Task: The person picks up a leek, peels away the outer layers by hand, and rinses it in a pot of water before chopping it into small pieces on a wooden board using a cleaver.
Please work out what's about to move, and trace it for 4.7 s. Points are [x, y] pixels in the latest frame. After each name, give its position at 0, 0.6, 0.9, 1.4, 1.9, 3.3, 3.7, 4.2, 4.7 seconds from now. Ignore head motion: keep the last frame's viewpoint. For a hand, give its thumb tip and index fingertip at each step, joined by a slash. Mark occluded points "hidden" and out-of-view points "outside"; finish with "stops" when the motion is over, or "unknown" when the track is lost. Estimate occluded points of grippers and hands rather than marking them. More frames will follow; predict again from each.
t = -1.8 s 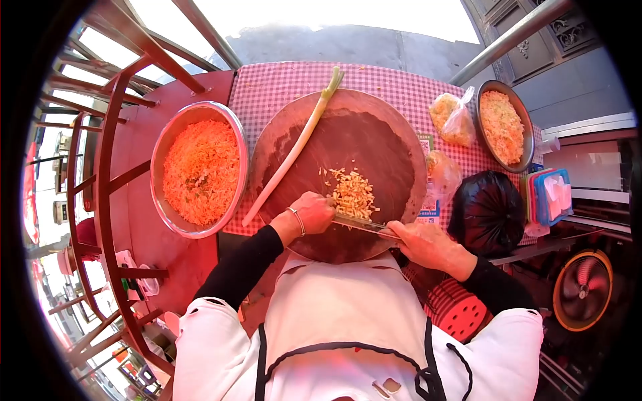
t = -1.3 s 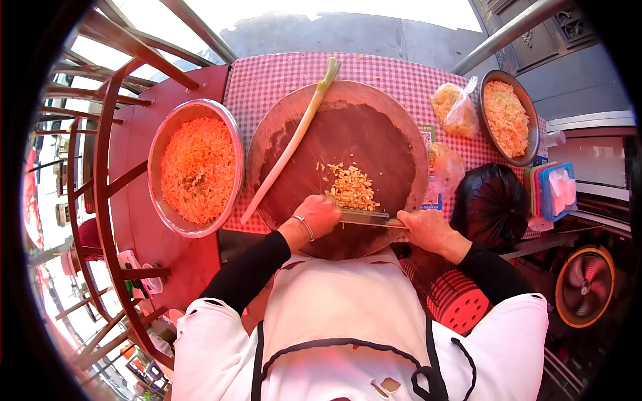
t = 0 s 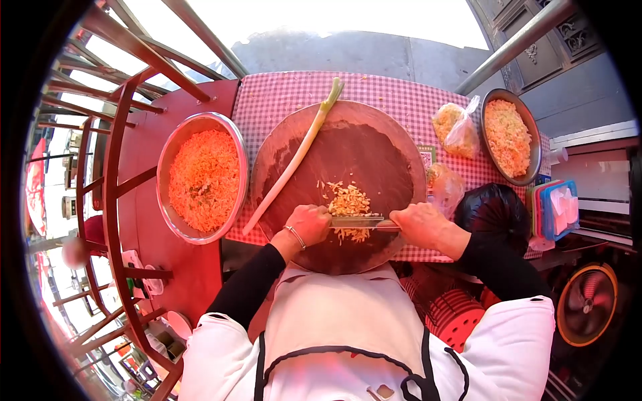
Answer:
steel cleaver: [359, 223] [354, 235] [362, 242] [365, 237] [361, 235] [358, 246] [354, 237] [355, 214] [360, 193]
left hand: [326, 222]/[324, 222] [321, 226]/[317, 225] [329, 237]/[325, 236] [334, 237]/[332, 235] [327, 229]/[324, 228] [325, 239]/[323, 237] [320, 228]/[318, 227] [323, 210]/[320, 205] [327, 202]/[324, 202]
right hand: [405, 225]/[403, 222] [398, 252]/[397, 241] [399, 252]/[402, 250] [403, 245]/[406, 240] [403, 247]/[404, 241] [398, 261]/[399, 258] [393, 257]/[394, 248] [399, 226]/[399, 225] [404, 191]/[403, 191]

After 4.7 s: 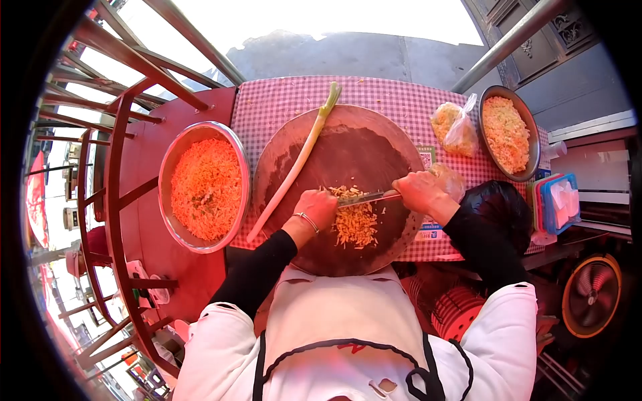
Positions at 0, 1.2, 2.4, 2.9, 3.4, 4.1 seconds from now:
steel cleaver: [361, 198] [360, 179] [361, 221] [363, 215] [353, 246] [356, 235]
left hand: [330, 209]/[326, 209] [326, 188]/[324, 190] [331, 223]/[326, 222] [329, 219]/[326, 219] [320, 236]/[317, 234] [322, 232]/[321, 231]
right hand: [405, 194]/[404, 194] [398, 175]/[399, 175] [401, 226]/[402, 224] [401, 217]/[402, 216] [385, 262]/[387, 256] [396, 244]/[396, 240]

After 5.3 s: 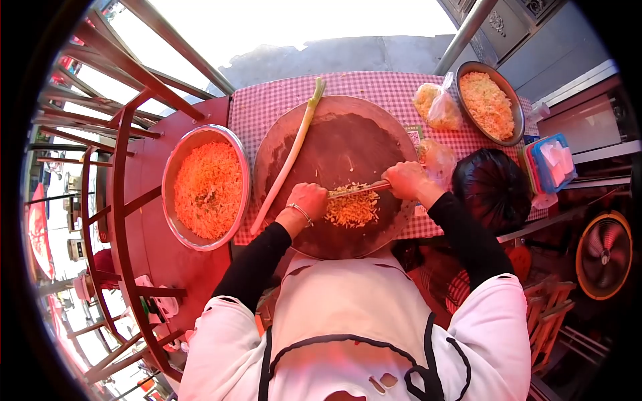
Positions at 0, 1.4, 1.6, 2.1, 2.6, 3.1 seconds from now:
steel cleaver: [353, 190] [359, 198] [361, 203] [357, 217] [370, 217] [389, 186]
pile of chopped pale pieces: [352, 208] [352, 208] [352, 208] [369, 197] [366, 194] [357, 208]
left hand: [321, 198]/[317, 200] [327, 193]/[324, 193] [334, 199]/[330, 198] [362, 232]/[377, 205] [351, 211]/[360, 188] [346, 211]/[346, 181]
right hand: [395, 186]/[394, 184] [401, 210]/[401, 206] [403, 214]/[403, 209] [391, 237]/[397, 234] [411, 245]/[418, 240] [390, 239]/[396, 247]

